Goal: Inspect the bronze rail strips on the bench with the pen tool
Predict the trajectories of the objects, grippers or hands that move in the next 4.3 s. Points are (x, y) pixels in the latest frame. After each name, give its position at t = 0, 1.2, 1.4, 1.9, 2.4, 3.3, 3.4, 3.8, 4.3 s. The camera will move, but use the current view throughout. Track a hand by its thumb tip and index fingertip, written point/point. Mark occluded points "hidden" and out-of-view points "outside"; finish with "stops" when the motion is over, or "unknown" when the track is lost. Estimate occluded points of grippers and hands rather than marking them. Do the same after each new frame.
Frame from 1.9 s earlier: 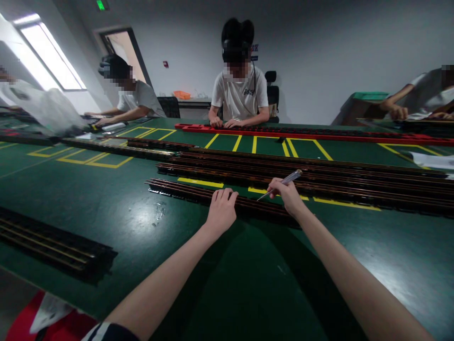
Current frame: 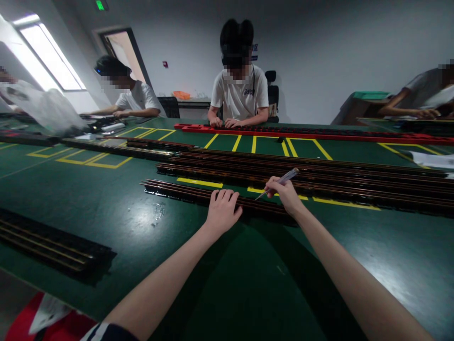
short tray of bronze rail strips: (218, 200) (207, 197) (206, 197) stops
left hand: (240, 204)/(239, 196) (229, 203)/(238, 196) (228, 203)/(237, 196) (228, 203)/(237, 195) (241, 207)/(239, 195) (242, 205)/(238, 197) (242, 205)/(238, 196) (239, 204)/(237, 196) (238, 204)/(237, 196)

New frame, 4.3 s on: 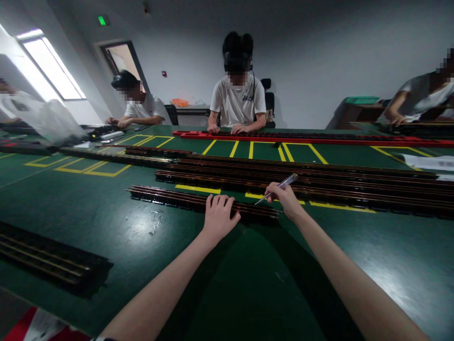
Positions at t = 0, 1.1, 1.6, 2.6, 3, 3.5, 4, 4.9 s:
silver pen tool: (279, 188) (280, 188) (283, 188) (291, 192) (302, 199) (266, 217) (256, 225) (258, 230)
short tray of bronze rail strips: (201, 203) (199, 202) (199, 203) (194, 204) (188, 208) (184, 220) (185, 226) (173, 232)
left hand: (236, 210)/(235, 201) (231, 209)/(235, 201) (231, 209)/(234, 201) (232, 208)/(235, 201) (232, 208)/(235, 200) (231, 211)/(237, 200) (232, 214)/(236, 202) (231, 219)/(235, 211)
right hand: (265, 188)/(267, 195) (267, 190)/(269, 196) (272, 190)/(273, 196) (277, 192)/(279, 198) (287, 196)/(288, 203) (261, 213)/(258, 205) (249, 228)/(249, 220) (258, 229)/(249, 225)

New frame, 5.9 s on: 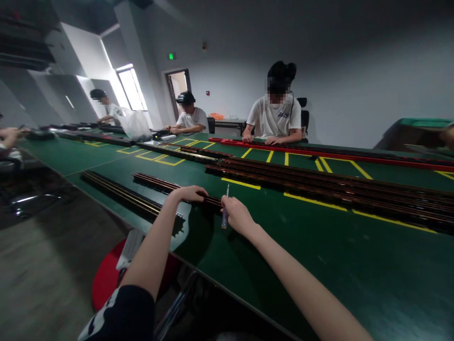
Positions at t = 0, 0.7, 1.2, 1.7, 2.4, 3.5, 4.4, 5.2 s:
silver pen tool: (226, 209) (179, 205) (237, 191) (301, 200) (334, 206) (321, 214) (322, 221) (326, 220)
short tray of bronze rail strips: (177, 190) (138, 187) stops
long tray of bronze rail strips: (323, 192) (323, 192) (323, 192) (323, 192) (334, 198) (402, 243) (418, 251) (401, 245)
left hand: (201, 200)/(208, 198) (168, 190)/(167, 194) (161, 188)/(159, 190) (247, 187)/(248, 180) (283, 190)/(277, 180) (306, 214)/(305, 207) (220, 181)/(217, 177) (216, 183)/(215, 180)
right hand: (224, 210)/(221, 208) (174, 208)/(175, 204) (231, 191)/(233, 190) (299, 199)/(297, 194) (327, 206)/(332, 197) (318, 212)/(314, 205) (305, 217)/(315, 217) (318, 220)/(321, 215)

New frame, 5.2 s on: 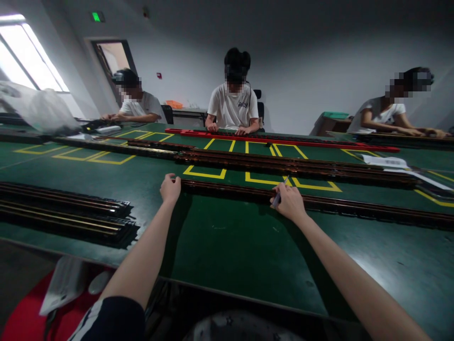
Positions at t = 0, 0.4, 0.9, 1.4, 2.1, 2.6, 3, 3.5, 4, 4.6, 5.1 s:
silver pen tool: (279, 196) (277, 196) (279, 196) (279, 197) (241, 198) (199, 177) (199, 181) (200, 182) stops
long tray of bronze rail strips: (323, 205) (330, 205) (316, 204) (307, 203) (282, 200) (265, 196) stops
left hand: (177, 178)/(176, 175) (177, 179)/(177, 175) (180, 180)/(184, 179) stops
right hand: (273, 198)/(275, 193) (273, 198)/(273, 193) (280, 197)/(274, 194) (279, 200)/(270, 192) (231, 193)/(226, 186) (187, 173)/(189, 183) (186, 178)/(190, 185) (187, 182)/(190, 185) (187, 179)/(192, 184) (190, 181)/(193, 185) (191, 180)/(194, 184)

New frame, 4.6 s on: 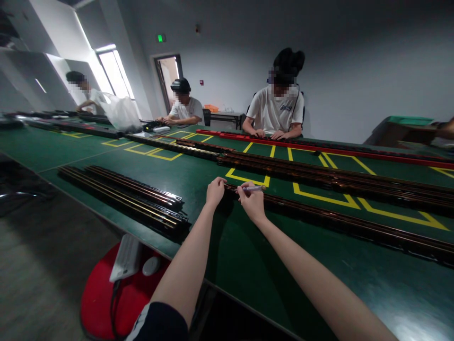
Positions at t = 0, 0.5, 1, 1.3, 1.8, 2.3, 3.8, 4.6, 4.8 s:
silver pen tool: (250, 189) (250, 188) (254, 187) (254, 187) (254, 188) (259, 188) (269, 193) (273, 192) (273, 192)
long tray of bronze rail strips: (337, 221) (337, 221) (337, 221) (337, 221) (337, 221) (347, 224) (352, 225) stops
left hand: (220, 182)/(228, 182) (220, 181)/(227, 182) (220, 182)/(227, 183) (220, 182)/(227, 183) (222, 181)/(229, 183) (224, 180)/(229, 184) (233, 190)/(238, 185) stops
right hand: (238, 186)/(240, 190) (239, 185)/(240, 190) (241, 184)/(242, 188) (242, 185)/(242, 189) (241, 185)/(241, 189) (244, 186)/(245, 190) (252, 191)/(254, 195) (255, 189)/(257, 194) (255, 189)/(257, 194)

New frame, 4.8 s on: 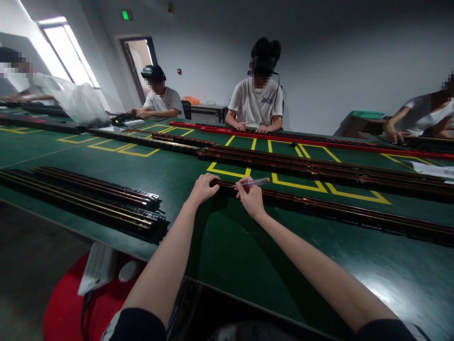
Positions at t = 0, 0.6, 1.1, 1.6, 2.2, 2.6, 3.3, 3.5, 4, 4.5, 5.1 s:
silver pen tool: (253, 183) (251, 183) (251, 182) (255, 183) (264, 189) (264, 188) (265, 188) (266, 188) (272, 186) stops
left hand: (216, 185)/(220, 180) (215, 185)/(220, 180) (216, 185)/(220, 180) (222, 186)/(225, 181) (230, 191)/(232, 182) stops
right hand: (236, 182)/(238, 186) (235, 182)/(238, 187) (235, 183)/(239, 183) (238, 182)/(240, 186) (246, 188)/(248, 192) (247, 186)/(249, 190) (248, 186)/(251, 191) (248, 186)/(251, 191) (255, 183)/(256, 189) stops

